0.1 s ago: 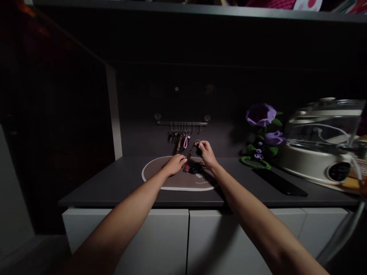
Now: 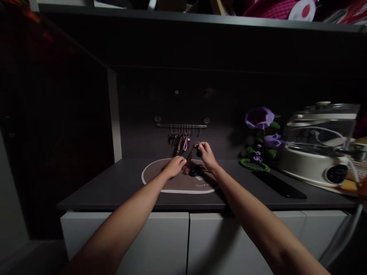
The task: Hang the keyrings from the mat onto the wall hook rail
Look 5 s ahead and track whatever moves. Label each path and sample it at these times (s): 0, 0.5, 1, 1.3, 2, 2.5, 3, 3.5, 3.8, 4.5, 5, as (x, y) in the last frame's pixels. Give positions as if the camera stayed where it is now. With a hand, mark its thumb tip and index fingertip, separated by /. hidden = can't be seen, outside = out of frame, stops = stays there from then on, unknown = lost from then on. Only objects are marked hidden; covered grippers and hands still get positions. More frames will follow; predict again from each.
keyring with dark brown fob: (193, 152) (193, 143) stops
key bunch with green and black tag: (196, 170) (196, 170) (196, 170) (196, 170) (196, 170) (196, 170) (196, 170) (195, 170) (196, 168) (190, 162) (187, 157)
left hand: (186, 160)/(186, 164) (181, 155)/(182, 160) (179, 155)/(181, 159) (179, 155)/(180, 159) (179, 155)/(180, 159) (182, 157)/(183, 159) (191, 166)/(191, 164) (197, 177)/(195, 168) (194, 171)/(194, 168) (186, 157)/(184, 161) (181, 151)/(181, 158)
right hand: (200, 144)/(198, 146) (197, 134)/(196, 136) (193, 131)/(192, 133) (193, 132)/(192, 134) (193, 134)/(192, 136) (193, 138)/(192, 136) (200, 150)/(198, 149) (203, 159)/(200, 157) (201, 159)/(198, 158) (197, 160)/(195, 159) (195, 161)/(193, 160)

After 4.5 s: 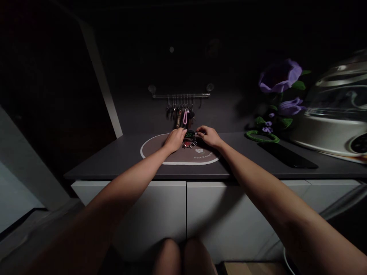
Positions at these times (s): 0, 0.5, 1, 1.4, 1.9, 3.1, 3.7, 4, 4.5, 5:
key bunch with green and black tag: (190, 135) (187, 130) (184, 127) (186, 129) (196, 131) (198, 125) (199, 111) (198, 112) (196, 112) (196, 115)
left hand: (186, 130)/(185, 135) (180, 123)/(181, 132) (174, 121)/(177, 128) (177, 124)/(179, 130) (188, 135)/(188, 138) (184, 131)/(186, 136) (182, 129)/(183, 135) stops
right hand: (199, 133)/(196, 132) (196, 134)/(194, 133) (195, 130)/(196, 131) (198, 125)/(199, 126) (203, 120)/(203, 123) (203, 111)/(203, 116) (200, 98)/(201, 104) (199, 99)/(198, 104) (199, 101)/(198, 105) (199, 104)/(198, 107)

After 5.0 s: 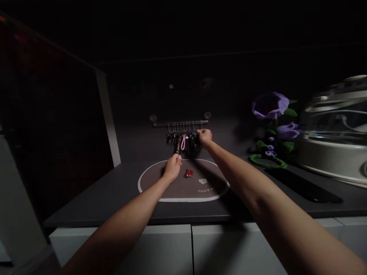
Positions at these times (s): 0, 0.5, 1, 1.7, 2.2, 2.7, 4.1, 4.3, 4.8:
keyring with red tag: (189, 173) (189, 173) (188, 173) (187, 170) (185, 166) (186, 166) hidden (202, 132) (202, 137)
left hand: (180, 156)/(181, 162) (185, 162)/(185, 163) (188, 174)/(189, 172) (188, 169)/(188, 168) (186, 162)/(186, 160) (187, 162)/(186, 160) (189, 164)/(187, 167) stops
right hand: (198, 130)/(197, 133) (197, 139)/(197, 137) (196, 166)/(196, 166) (192, 168)/(190, 166) (188, 165)/(188, 163) (188, 164)/(188, 163) unknown

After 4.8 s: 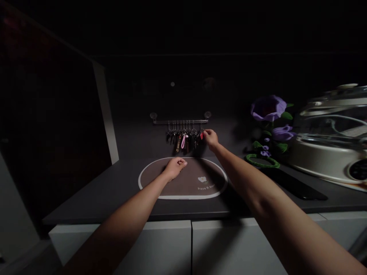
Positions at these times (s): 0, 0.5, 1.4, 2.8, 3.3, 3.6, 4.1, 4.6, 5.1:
key bunch with green and black tag: (195, 141) (195, 141) (195, 141) (190, 137) (188, 123) (186, 134) (192, 167) stops
keyring with red tag: (202, 136) (202, 171) stops
keyring with pink loop: (183, 141) (183, 141) (183, 141) (184, 137) (181, 123) (179, 132) (177, 161) stops
keyring with brown patterned strap: (178, 143) (178, 143) (178, 143) hidden (181, 132) (181, 145) (181, 169) stops
left hand: (187, 163)/(186, 164) (189, 172)/(183, 150) (180, 182)/(162, 153) (172, 128)/(180, 127) (173, 118)/(181, 114) unknown
right hand: (204, 132)/(203, 131) (200, 152)/(203, 141) (199, 175)/(209, 149) (200, 130)/(196, 131) (198, 117)/(193, 118) (191, 123)/(182, 124) (200, 153)/(200, 156) (203, 162)/(196, 158) (188, 152)/(190, 173)

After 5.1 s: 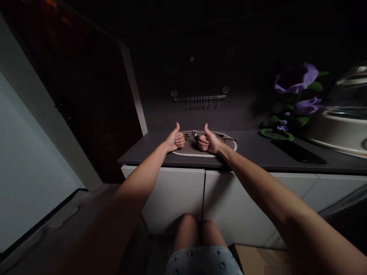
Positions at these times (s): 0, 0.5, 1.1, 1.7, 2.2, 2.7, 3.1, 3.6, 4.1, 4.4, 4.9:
small keyring with dark-headed key: hidden hidden hidden hidden hidden (183, 132) (186, 129) (188, 110) (187, 110) (187, 112) (187, 113)
left hand: (177, 123)/(176, 137) (182, 127)/(182, 139) (181, 131)/(183, 130) (180, 136)/(181, 137) (183, 129)/(183, 129) (184, 127)/(183, 127) (184, 126)/(182, 127) (180, 127)/(181, 130) stops
right hand: (206, 124)/(207, 140) (206, 126)/(203, 141) (189, 132)/(186, 131) (188, 136)/(185, 136) (186, 132)/(184, 132) (185, 128)/(184, 129) (188, 125)/(188, 127) (190, 104)/(190, 107) (190, 104)/(188, 105) (190, 107)/(190, 109) (190, 112)/(189, 110)

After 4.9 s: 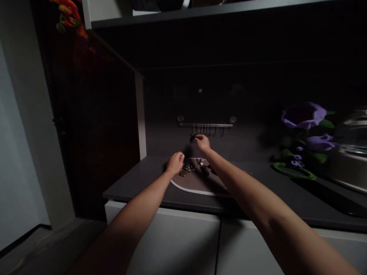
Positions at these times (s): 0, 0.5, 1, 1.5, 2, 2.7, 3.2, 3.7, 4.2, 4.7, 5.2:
small keyring with silver keys: (188, 167) (188, 167) (188, 167) (191, 167) (189, 166) (189, 164) (190, 163) (191, 164) (191, 163) (192, 161) (198, 142)
left hand: (183, 156)/(184, 159) (184, 161)/(186, 161) (188, 168)/(191, 167) (187, 165)/(189, 166) (185, 160)/(187, 161) (186, 157)/(188, 158) (186, 158)/(188, 157) (190, 158)/(189, 160) stops
right hand: (195, 139)/(195, 136) (195, 162)/(192, 160) (196, 165)/(192, 164) (196, 164)/(192, 164) (193, 163)/(190, 161) (189, 162)/(188, 161) (192, 157)/(190, 157) (192, 157)/(190, 156) (191, 156)/(191, 157) (194, 155)/(194, 156) (199, 136)/(199, 139)

